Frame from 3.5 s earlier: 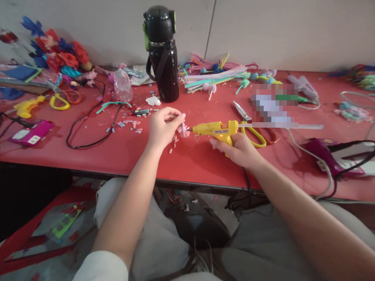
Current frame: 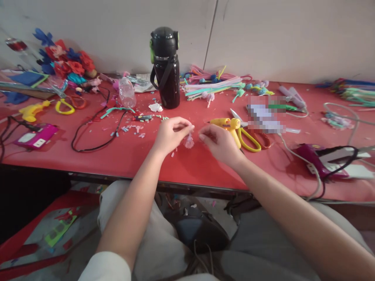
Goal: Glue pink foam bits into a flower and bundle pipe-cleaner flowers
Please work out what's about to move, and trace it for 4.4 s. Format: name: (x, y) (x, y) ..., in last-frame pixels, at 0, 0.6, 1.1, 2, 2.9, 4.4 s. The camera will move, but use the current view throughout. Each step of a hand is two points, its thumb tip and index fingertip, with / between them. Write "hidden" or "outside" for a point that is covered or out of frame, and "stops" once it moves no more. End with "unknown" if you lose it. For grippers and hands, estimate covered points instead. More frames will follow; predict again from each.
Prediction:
pink foam flower with lilac stem: (189, 140) (201, 150) (204, 151) (200, 145) (198, 144) (204, 140)
small pink foam bit: (200, 136) (211, 138) (213, 138) (205, 144) (201, 148) hidden
left hand: (194, 127)/(191, 128) (213, 139)/(209, 143) (214, 138)/(210, 144) (212, 129)/(202, 133) (209, 128)/(199, 132) (211, 128)/(202, 129)
right hand: (201, 136)/(200, 137) (213, 138)/(211, 142) (217, 137)/(216, 143) (210, 145)/(206, 148) (206, 148)/(201, 153) (206, 143)/(203, 142)

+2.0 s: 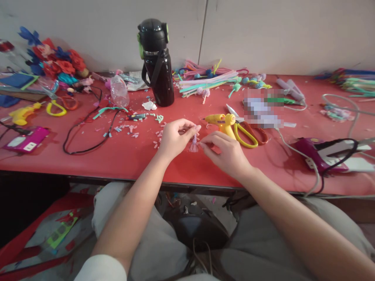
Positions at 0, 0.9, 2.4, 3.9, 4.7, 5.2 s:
pink foam flower with lilac stem: (194, 144) (192, 143) (198, 139) (179, 133) (179, 134) (164, 125)
yellow hot glue gun: (224, 121) (224, 121) (224, 121) (211, 135) (209, 137) (223, 124)
left hand: (205, 127)/(196, 131) (202, 125)/(193, 131) (203, 126)/(195, 126) (182, 118)/(180, 121) (182, 118)/(180, 121) (163, 109)/(161, 111)
right hand: (204, 143)/(200, 147) (200, 146)/(196, 151) (199, 141)/(198, 141) (201, 144)/(205, 148) (200, 145)/(197, 142) (213, 134)/(221, 141)

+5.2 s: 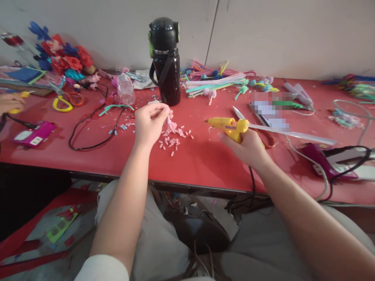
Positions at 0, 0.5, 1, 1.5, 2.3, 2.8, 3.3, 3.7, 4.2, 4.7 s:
pink foam flower with lilac stem: (171, 124) (166, 123) (165, 122) (167, 123) (186, 133) (203, 146) (205, 147) (204, 150) (203, 140) (203, 141)
small pink foam bit: hidden hidden hidden hidden (197, 138) (212, 136) (214, 136) (214, 137) (211, 139) (207, 139)
left hand: (171, 108)/(169, 110) (165, 106)/(164, 108) (165, 104)/(162, 106) (169, 105)/(166, 108) (192, 118)/(188, 119) (217, 136)/(212, 136) (220, 135)/(212, 134) (219, 138)/(210, 134) (211, 127)/(203, 124) (211, 126)/(203, 125)
right hand: (219, 135)/(227, 142) (231, 144)/(255, 151) (180, 140)/(176, 143) (183, 141)/(181, 142) (194, 138)/(198, 137) (213, 138)/(214, 136) (214, 135)/(214, 140) (214, 137)/(214, 144) (213, 139)/(215, 145) (208, 138)/(210, 145)

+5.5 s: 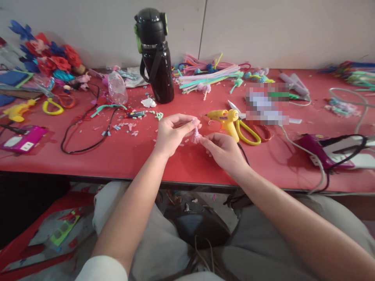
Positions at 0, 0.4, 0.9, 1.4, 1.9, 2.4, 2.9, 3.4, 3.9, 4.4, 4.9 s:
pink foam flower with lilac stem: (197, 137) (195, 134) (198, 138) (199, 139) (198, 140) (199, 141) (190, 134) (186, 129) (185, 133) (183, 134) (178, 129)
yellow hot glue gun: (227, 117) (227, 117) (227, 117) (227, 117) (227, 117) (227, 117) (227, 117) (227, 117) (227, 117) (226, 118) (214, 135)
left hand: (201, 121)/(196, 121) (196, 118)/(191, 117) (202, 123)/(195, 121) (204, 124)/(198, 123) (205, 125)/(198, 123) (207, 126)/(200, 125) (193, 117)/(189, 112) (184, 119)/(186, 116) (183, 118)/(184, 113) (184, 117)/(184, 114) (175, 114)/(175, 111)
right hand: (197, 135)/(204, 148) (203, 136)/(207, 137) (197, 140)/(201, 140) (196, 140)/(200, 141) (201, 140)/(201, 141) (197, 143)/(199, 142) (207, 142)/(206, 146) (206, 140)/(210, 147) (208, 144)/(222, 153) (219, 129)/(229, 132) (202, 141)/(207, 148)

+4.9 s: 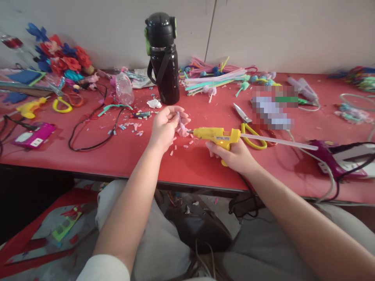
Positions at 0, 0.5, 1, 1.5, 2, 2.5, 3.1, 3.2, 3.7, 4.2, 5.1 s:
pink foam flower with lilac stem: (183, 130) (184, 130) (185, 130) (183, 128) (180, 128) (182, 129) (189, 130) (192, 131) (210, 135) (213, 139) (215, 143)
yellow hot glue gun: (220, 137) (219, 136) (218, 136) (218, 137) (235, 121) stops
small pink foam bit: hidden hidden hidden hidden hidden (190, 143) (216, 140) (216, 138) (241, 134) (234, 132) (229, 143)
left hand: (181, 115)/(181, 112) (182, 116)/(183, 112) (185, 114)/(183, 111) (180, 112)/(178, 108) (179, 111)/(176, 108) (183, 113)/(179, 110) (189, 115)/(187, 111) (193, 114)/(190, 111) (213, 114)/(207, 110) (212, 120)/(210, 115) (218, 124)/(214, 121)
right hand: (207, 143)/(212, 150) (205, 142)/(210, 148) (206, 143)/(206, 143) (205, 144)/(205, 146) (226, 134)/(239, 134) (196, 144)/(192, 143) (223, 143)/(216, 144) (223, 142)/(216, 144) (247, 138)/(245, 143) (240, 138)/(229, 137) (233, 144)/(232, 148)

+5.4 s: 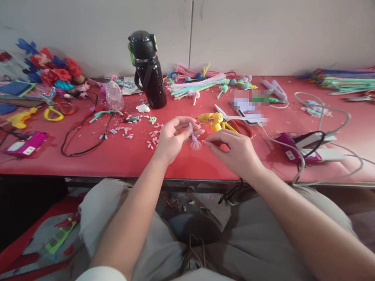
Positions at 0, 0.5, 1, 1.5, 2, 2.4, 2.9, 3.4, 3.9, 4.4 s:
pink foam flower with lilac stem: (195, 142) (195, 144) (195, 143) (195, 143) (195, 141) (195, 142) (197, 136) (203, 132) (201, 135) (199, 131)
left hand: (197, 126)/(193, 124) (199, 127)/(196, 125) (199, 127)/(195, 125) (197, 127)/(193, 125) (195, 127)/(191, 126) (194, 127)/(190, 126) (190, 123)/(184, 121) (193, 124)/(189, 122) (196, 138)/(194, 142) (195, 135)/(192, 139)
right hand: (210, 143)/(205, 145) (209, 143)/(205, 147) (205, 147)/(201, 150) (204, 148)/(200, 153) (206, 147)/(200, 153) (204, 147)/(198, 153) (200, 144)/(203, 136) (206, 140)/(206, 131) (206, 140)/(205, 130) (196, 140)/(198, 146)

